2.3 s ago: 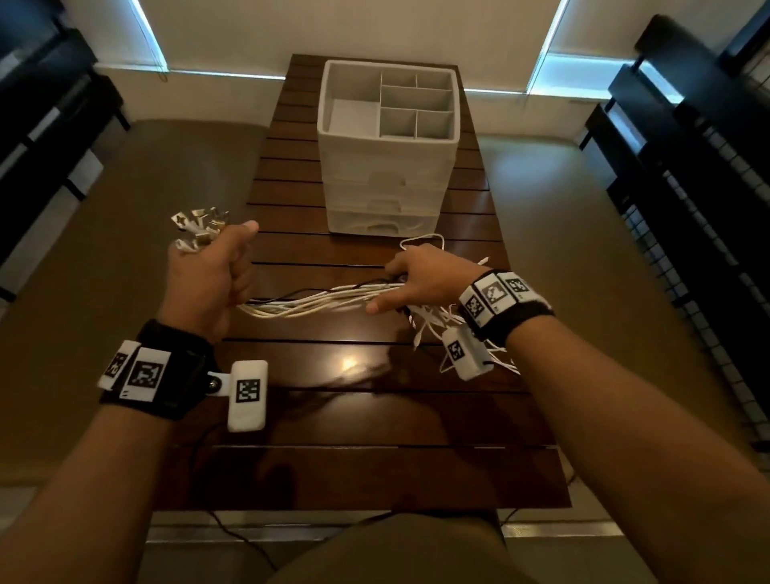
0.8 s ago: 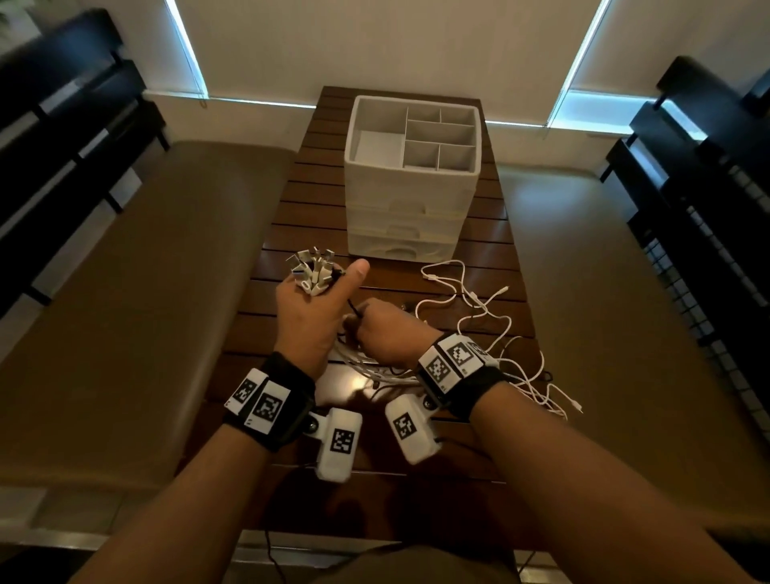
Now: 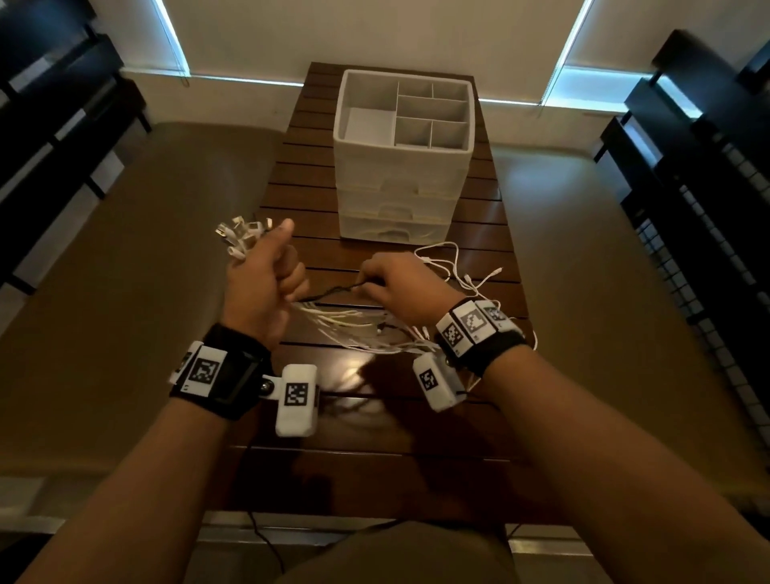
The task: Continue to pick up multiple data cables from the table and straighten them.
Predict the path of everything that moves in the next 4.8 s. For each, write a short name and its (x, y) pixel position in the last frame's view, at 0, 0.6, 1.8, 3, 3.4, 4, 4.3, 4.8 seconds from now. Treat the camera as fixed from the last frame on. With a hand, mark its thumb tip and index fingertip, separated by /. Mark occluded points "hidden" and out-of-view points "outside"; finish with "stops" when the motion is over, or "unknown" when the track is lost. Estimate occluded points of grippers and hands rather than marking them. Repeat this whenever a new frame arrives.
bundle of data cables: (337, 325) (374, 362) (363, 362) (372, 350) (379, 357) (363, 345) (361, 343) (331, 321)
left hand: (291, 226)/(268, 259) (297, 282)/(272, 301) (332, 289)/(323, 315) (321, 261)/(319, 250) (375, 293)/(366, 303) (247, 237)/(248, 277) (262, 242)/(249, 270) (207, 197)/(213, 241)
right hand: (355, 288)/(361, 293) (393, 217)/(399, 217) (385, 287)/(396, 294) (413, 262)/(427, 282) (400, 255)/(410, 273) (504, 281)/(510, 286) (490, 275)/(489, 271) (401, 324)/(415, 328)

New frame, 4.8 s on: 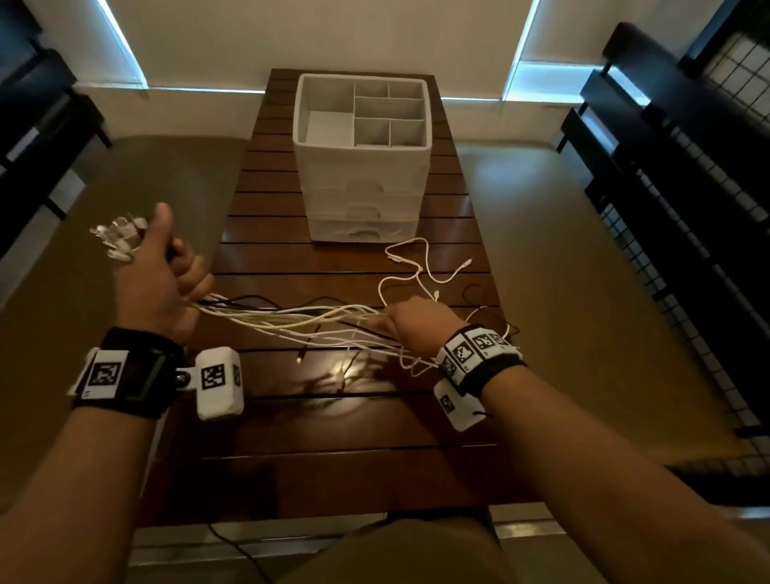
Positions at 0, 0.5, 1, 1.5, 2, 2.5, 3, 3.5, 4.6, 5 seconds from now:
bundle of data cables: (301, 323) (325, 355) (328, 362) (324, 355) (329, 348) (337, 341) (345, 367) (347, 324) (312, 307) (329, 349)
white data cable: (415, 267) (415, 267) (391, 285) (378, 250) (308, 279) (328, 300) (350, 236) (365, 225) (313, 287) (371, 310)
left hand: (161, 207)/(171, 251) (176, 253)/(190, 297) (254, 283)/(226, 305) (261, 267)/(253, 296) (296, 241)/(302, 267) (283, 242)/(278, 266) (358, 305)/(354, 326) (300, 229)/(301, 247) (272, 216)/(249, 249) (259, 261)/(230, 276)
right hand: (373, 321)/(388, 324) (410, 287)/(419, 303) (407, 273)/(398, 258) (380, 235)/(380, 242) (313, 297)/(314, 264) (381, 292)/(371, 287) (348, 214)/(345, 205) (374, 243)/(370, 218) (339, 281)/(366, 300) (400, 283)/(417, 301)

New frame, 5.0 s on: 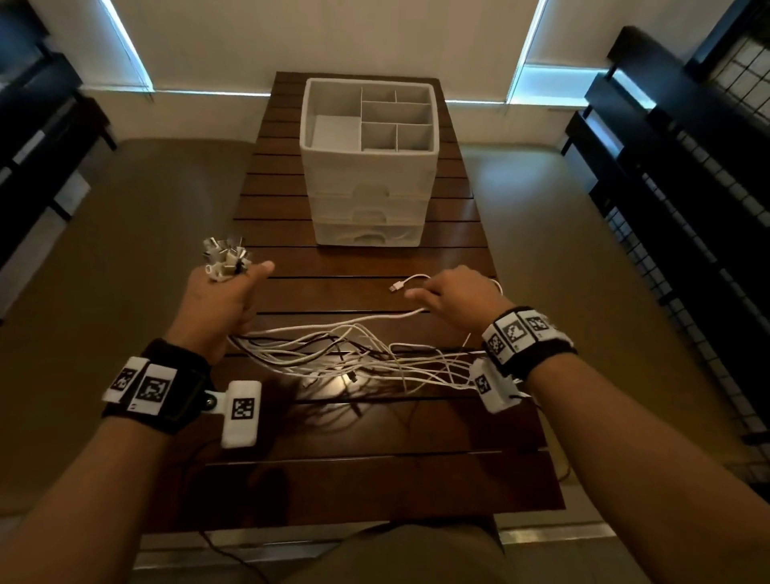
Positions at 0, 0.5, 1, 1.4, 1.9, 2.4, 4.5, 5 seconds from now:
bundle of data cables: (337, 355) (342, 354) (349, 347) (358, 339) (347, 341) (345, 339) (362, 333) (369, 351)
white data cable: (379, 317) (330, 306) (348, 292) hidden hidden hidden hidden hidden
left hand: (267, 267)/(238, 282) (278, 266)/(251, 295) (312, 262)/(285, 285) (336, 253)/(344, 265) (350, 283)/(341, 278) (336, 273)/(340, 269) unknown
right hand: (407, 289)/(425, 307) (413, 279)/(403, 257) (407, 300)/(402, 293) (345, 254)/(346, 251) (345, 259)/(345, 252) (334, 243)/(335, 238) (264, 223)/(301, 267) (272, 234)/(322, 280)

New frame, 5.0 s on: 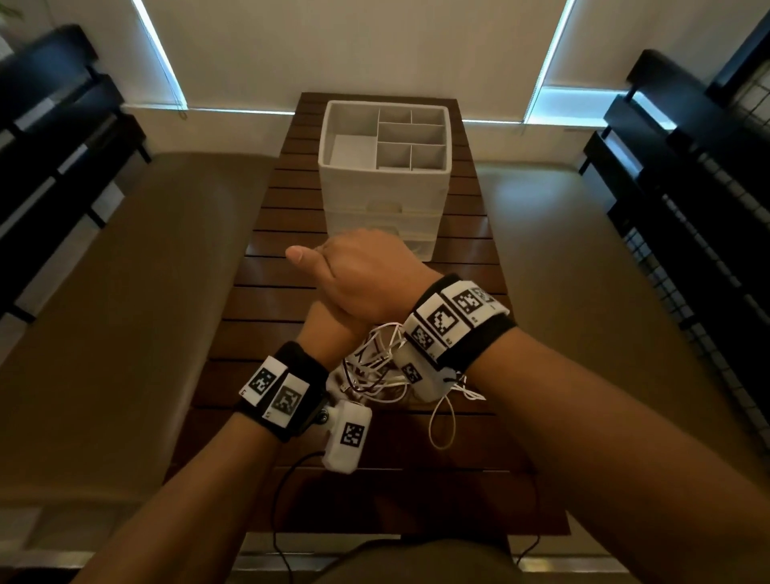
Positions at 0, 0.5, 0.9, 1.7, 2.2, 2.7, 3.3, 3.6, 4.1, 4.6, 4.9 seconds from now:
bundle of data cables: (373, 361) (357, 333) (313, 305) (292, 288) (319, 305) (330, 325) (329, 336) (332, 322) (304, 289) (295, 304) (273, 291)
right hand: (286, 247)/(332, 291) (295, 245)/(306, 219) (338, 319)/(351, 319) (357, 305)/(374, 299) (393, 304)/(413, 314) (434, 282)/(441, 278) (479, 301)/(482, 302) (327, 292)/(322, 230) (338, 295)/(353, 296) (361, 309)/(376, 303) (260, 320)/(265, 287)

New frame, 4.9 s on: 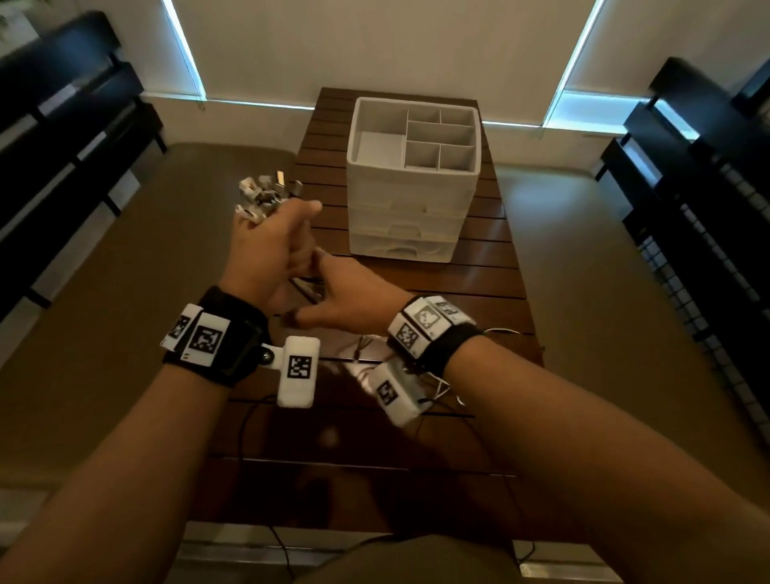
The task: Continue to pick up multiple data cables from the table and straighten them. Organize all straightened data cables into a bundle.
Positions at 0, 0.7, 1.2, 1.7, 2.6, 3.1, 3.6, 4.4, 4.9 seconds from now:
bundle of data cables: (307, 287) (316, 259) (290, 242) (303, 300) (306, 310) (284, 285) (282, 267) (302, 312) (344, 325)
left hand: (316, 211)/(284, 231) (355, 280)/(355, 252) (298, 251)/(297, 254) (316, 323)/(285, 331) (340, 284)/(330, 284) (297, 274)/(291, 280) (267, 268)/(263, 281) (290, 350)/(269, 356) (388, 303)/(385, 289)
right hand: (292, 315)/(296, 282) (356, 242)/(371, 253) (362, 259)/(374, 269) (398, 276)/(406, 283) (327, 276)/(344, 275) (371, 278)/(373, 279) (427, 269)/(429, 270) (447, 273)/(452, 279) (381, 287)/(390, 288)

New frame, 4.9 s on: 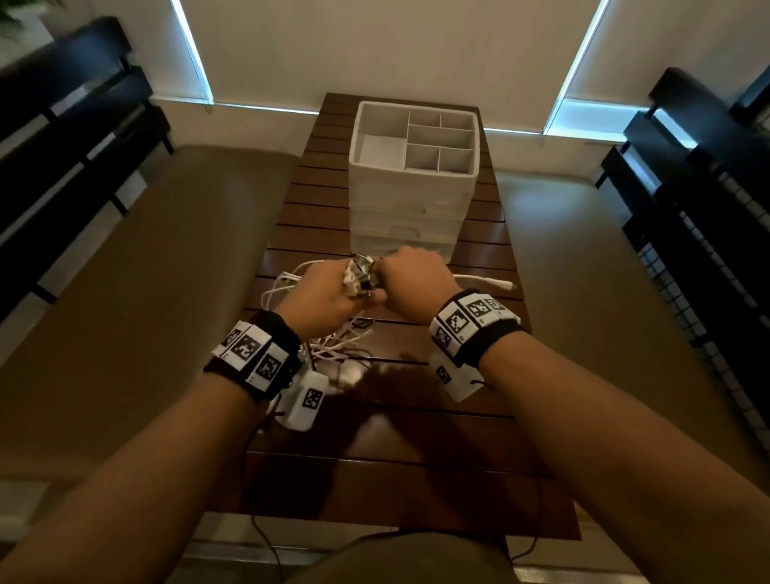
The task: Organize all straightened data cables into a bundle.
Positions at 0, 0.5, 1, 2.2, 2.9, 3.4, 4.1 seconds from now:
bundle of data cables: (343, 319) (347, 314) (342, 313) (329, 288) (323, 281) (404, 340) (372, 214)
left hand: (386, 298)/(383, 285) (371, 291)/(350, 303) (358, 290)/(336, 301) (348, 203)/(318, 235) (306, 201)/(298, 229) (367, 259)/(366, 268) (341, 198)/(323, 245)
right hand: (379, 283)/(388, 285) (392, 290)/(406, 290) (419, 304)/(435, 299) (317, 295)/(319, 304) (316, 290)/(331, 304) (333, 310)/(335, 311) (358, 230)/(371, 240)

